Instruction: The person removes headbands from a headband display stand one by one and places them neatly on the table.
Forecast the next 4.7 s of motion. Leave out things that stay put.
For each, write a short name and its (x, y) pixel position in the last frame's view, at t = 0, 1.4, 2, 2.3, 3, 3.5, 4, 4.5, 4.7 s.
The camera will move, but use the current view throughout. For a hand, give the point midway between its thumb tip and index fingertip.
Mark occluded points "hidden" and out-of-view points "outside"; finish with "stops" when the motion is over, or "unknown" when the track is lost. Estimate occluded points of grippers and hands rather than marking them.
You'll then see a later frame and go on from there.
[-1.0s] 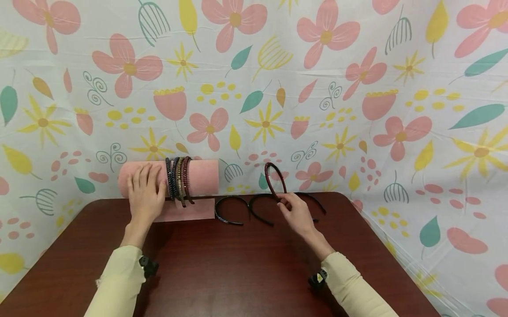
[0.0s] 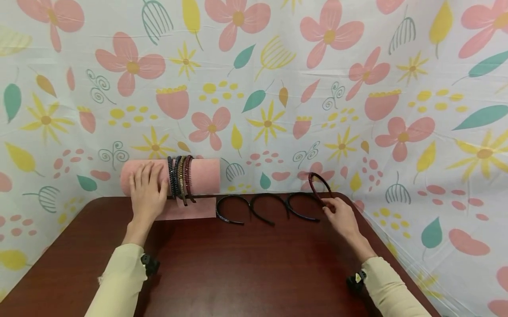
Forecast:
dark red beaded headband: (320, 188) (337, 203) (337, 202) (338, 203) (339, 205) (340, 205) (337, 205) stops
right hand: (330, 204) (346, 212) (341, 214) (343, 214) (339, 216) stops

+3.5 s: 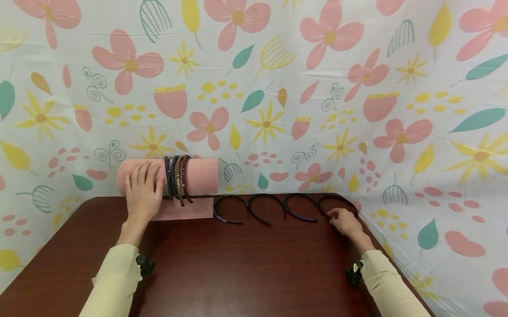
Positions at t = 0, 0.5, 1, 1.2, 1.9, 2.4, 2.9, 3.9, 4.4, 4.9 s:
right hand: (338, 218) (337, 217) (334, 217) (335, 217) (327, 208) (305, 198) (283, 191) (240, 192) (219, 193) (200, 195)

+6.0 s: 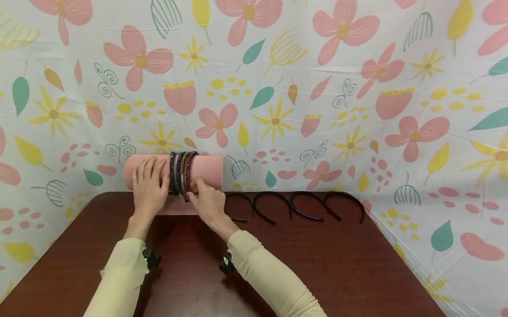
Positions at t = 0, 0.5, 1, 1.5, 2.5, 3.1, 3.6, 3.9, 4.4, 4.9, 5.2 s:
reddish-brown beaded headband: (190, 172) (197, 171) (209, 171) (221, 171) (249, 187) (249, 207) (252, 219) (251, 228) (250, 236) stops
right hand: (198, 189) (204, 188) (215, 189) (221, 189) (244, 206) (244, 227) (245, 239) (243, 247) (241, 252) stops

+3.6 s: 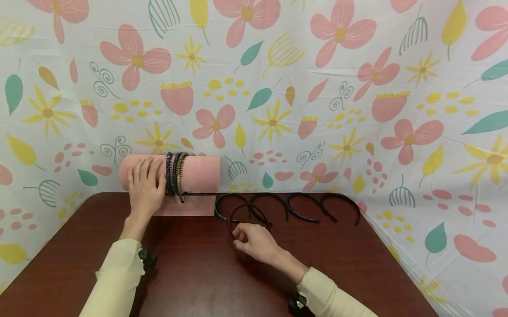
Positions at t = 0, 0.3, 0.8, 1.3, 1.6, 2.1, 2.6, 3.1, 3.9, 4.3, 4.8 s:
reddish-brown beaded headband: (248, 220) (248, 229) (246, 238) (248, 241) (248, 241) (248, 245) stops
right hand: (242, 240) (240, 248) (238, 254) (237, 257) (238, 257) (230, 232) (211, 210) (201, 194) (186, 176) stops

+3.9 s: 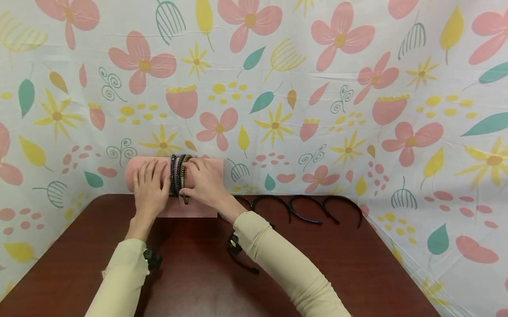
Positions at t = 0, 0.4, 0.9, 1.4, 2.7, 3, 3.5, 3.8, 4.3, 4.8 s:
gold beaded headband: (183, 175) (182, 176) (183, 176) (184, 176) (204, 176) (215, 177) (234, 180) (239, 186) (246, 202) (259, 212)
right hand: (190, 177) (189, 177) (191, 176) (192, 176) (208, 174) (218, 173) (234, 176) (239, 183) (248, 191) (259, 201)

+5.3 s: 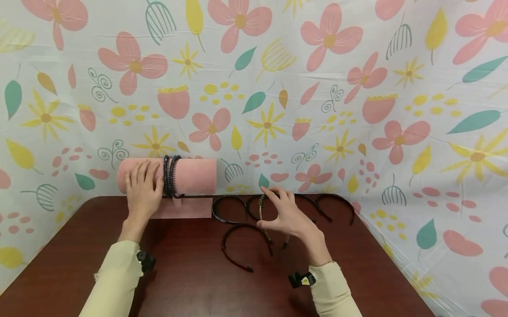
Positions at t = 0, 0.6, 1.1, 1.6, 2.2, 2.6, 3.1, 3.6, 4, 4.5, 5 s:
gold beaded headband: (272, 217) (284, 227) (288, 236) (289, 239) (293, 240) stops
right hand: (267, 205) (276, 218) (279, 229) (278, 233) (270, 211) (255, 201) (238, 191) (222, 180) (207, 175) (194, 171) (180, 173)

